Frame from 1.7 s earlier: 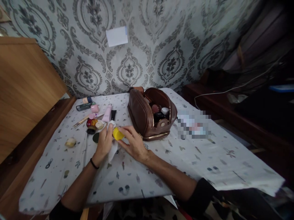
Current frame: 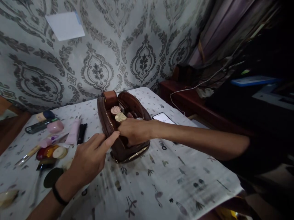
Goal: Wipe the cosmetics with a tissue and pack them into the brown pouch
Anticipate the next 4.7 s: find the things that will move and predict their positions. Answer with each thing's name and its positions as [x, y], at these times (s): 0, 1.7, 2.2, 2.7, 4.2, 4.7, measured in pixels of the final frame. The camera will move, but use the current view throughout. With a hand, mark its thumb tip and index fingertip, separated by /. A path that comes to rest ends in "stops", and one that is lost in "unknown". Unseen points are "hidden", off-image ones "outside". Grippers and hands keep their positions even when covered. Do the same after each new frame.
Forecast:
white tissue: hidden [106, 176] [103, 178] [106, 176] hidden outside
left hand: [100, 147]/[119, 132] [96, 176]/[109, 164] [95, 177]/[107, 166] [96, 177]/[108, 168] unknown
right hand: [127, 142]/[124, 141] [121, 141]/[120, 139] unknown

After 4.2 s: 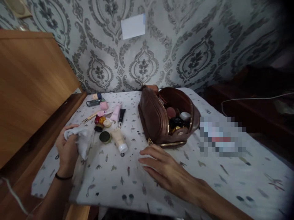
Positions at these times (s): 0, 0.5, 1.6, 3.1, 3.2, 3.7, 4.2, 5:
white tissue: hidden [69, 133] [86, 121] [111, 142] [102, 138] [108, 133] [113, 130] [113, 145]
slim beige tube with silver cap: [90, 117] [90, 117] [89, 115] [128, 128] [129, 128] [125, 135] [126, 134] [131, 129]
black tube with silver cap: [121, 116] [121, 116] [121, 116] [121, 116] [121, 116] [121, 116] [119, 125] [116, 138]
right hand: [145, 165]/[138, 165] [125, 156]/[119, 156] [127, 155]/[122, 156] [124, 145]/[123, 138] [125, 143]/[125, 137] [124, 143]/[127, 138] [126, 142]/[128, 139] [127, 139]/[130, 140]

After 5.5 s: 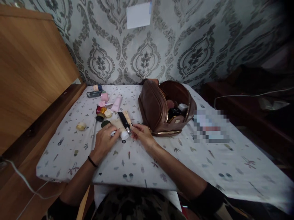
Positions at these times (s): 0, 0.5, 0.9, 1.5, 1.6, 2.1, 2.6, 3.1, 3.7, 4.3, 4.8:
white tissue: [113, 133] [131, 126] [104, 122] [106, 125] [106, 126] [108, 129] [108, 131] [92, 122] [76, 115] hidden hidden
slim beige tube with silver cap: [128, 119] [122, 127] [115, 135] [124, 116] [124, 118] [122, 118] [118, 132] [124, 122] [122, 122] [123, 121] [121, 120]
slim white tube with black cap: hidden hidden hidden hidden hidden hidden hidden hidden [87, 110] [118, 122] [118, 123]
left hand: [119, 129]/[117, 135] [131, 135]/[135, 125] [101, 120]/[107, 122] [95, 107]/[98, 105] [96, 109]/[100, 107] [109, 113]/[111, 114] [107, 111]/[107, 121] [95, 111]/[99, 109] [83, 111]/[83, 111] [121, 135]/[124, 132] [117, 132]/[120, 127]
right hand: [129, 127]/[130, 129] [129, 131]/[129, 135] [123, 140]/[119, 139] [131, 125]/[129, 123] [132, 125]/[130, 123] [132, 126]/[129, 126] [126, 135]/[122, 132] [129, 128]/[128, 124] [127, 129]/[127, 126] [127, 132]/[126, 128] [128, 132]/[126, 128]

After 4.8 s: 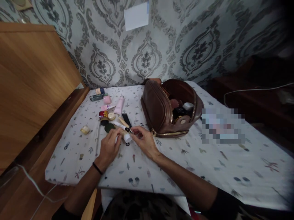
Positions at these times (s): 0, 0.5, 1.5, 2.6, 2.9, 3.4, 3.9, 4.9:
white tissue: hidden hidden hidden [107, 139] [132, 140] [129, 143] [122, 142] [120, 138]
slim white tube with black cap: [120, 125] [122, 124] [128, 135] [122, 133] [125, 135] [130, 138] [129, 137] [122, 124]
left hand: [120, 135]/[123, 129] [122, 135]/[127, 127] [124, 136]/[129, 132] [95, 126]/[102, 124] [136, 147]/[137, 131] [135, 145]/[131, 141] [126, 145]/[128, 139] [115, 130]/[120, 129]
right hand: [131, 134]/[130, 130] [130, 134]/[127, 128] [128, 139]/[128, 139] [133, 132]/[134, 134] [131, 135]/[135, 140] [131, 134]/[134, 139] [133, 130]/[135, 136] [135, 131]/[138, 131]

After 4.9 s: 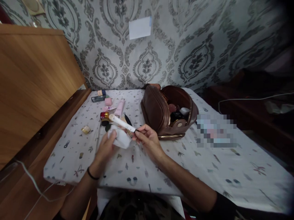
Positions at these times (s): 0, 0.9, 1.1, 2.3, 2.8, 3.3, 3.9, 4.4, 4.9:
white tissue: [120, 137] [121, 137] [149, 136] [172, 138] [172, 137] [173, 137] [171, 136] [169, 136] [150, 147]
slim white tube with black cap: [123, 124] [144, 117] [177, 112] [201, 103] [193, 108] [183, 115] [175, 121] [174, 119] [174, 119]
left hand: [116, 130]/[121, 130] [124, 123]/[125, 125] [149, 135]/[157, 128] [165, 136]/[171, 134] unknown
right hand: [135, 132]/[138, 132] [166, 124]/[163, 125] [208, 111]/[205, 111] [217, 87]/[214, 83] [208, 96]/[199, 89] unknown

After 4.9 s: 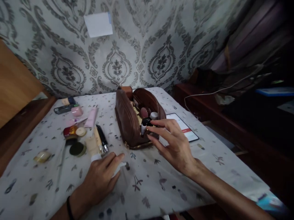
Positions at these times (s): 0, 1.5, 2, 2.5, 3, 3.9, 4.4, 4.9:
white tissue: [119, 167] [95, 152] [78, 150] [65, 148] [55, 151] [61, 141] [58, 129] [89, 155]
red jar with gold lid: [70, 131] [70, 131] [69, 131] [68, 131] [61, 133] [67, 130] [65, 130] [97, 152]
left hand: [116, 166]/[124, 156] [97, 153]/[98, 151] [72, 128]/[61, 127] [60, 131]/[63, 130] [46, 128]/[51, 134] [67, 124]/[65, 125] [66, 127]/[62, 127] [97, 156]/[95, 146]
right hand: [151, 135]/[145, 130] [98, 160]/[97, 151] [98, 161]/[96, 151] [99, 160]/[96, 150] [97, 160]/[95, 151] [99, 157]/[95, 152] [98, 157]/[93, 154] [90, 162]/[90, 141]

